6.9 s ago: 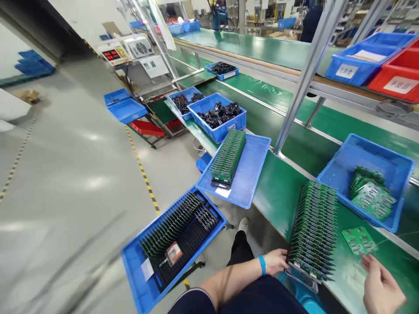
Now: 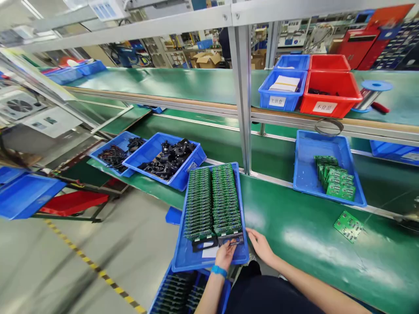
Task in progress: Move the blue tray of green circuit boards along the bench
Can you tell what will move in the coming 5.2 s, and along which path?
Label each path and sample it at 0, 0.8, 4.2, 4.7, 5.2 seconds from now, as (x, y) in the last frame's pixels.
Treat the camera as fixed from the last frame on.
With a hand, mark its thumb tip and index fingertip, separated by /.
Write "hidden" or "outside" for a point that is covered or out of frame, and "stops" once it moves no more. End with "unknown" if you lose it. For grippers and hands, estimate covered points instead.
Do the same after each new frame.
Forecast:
shallow blue tray for circuit board racks: (211, 216) (211, 216) (232, 178) (221, 191) (209, 203)
black rack of green circuit boards: (226, 201) (223, 201) (234, 182) (227, 187) (221, 192)
black rack of green circuit boards: (199, 205) (199, 205) (227, 168) (213, 180) (200, 191)
left hand: (230, 240)/(231, 239) (215, 201)/(211, 197) unknown
right hand: (248, 231)/(244, 230) (237, 199)/(238, 196) (239, 215)/(248, 219) unknown

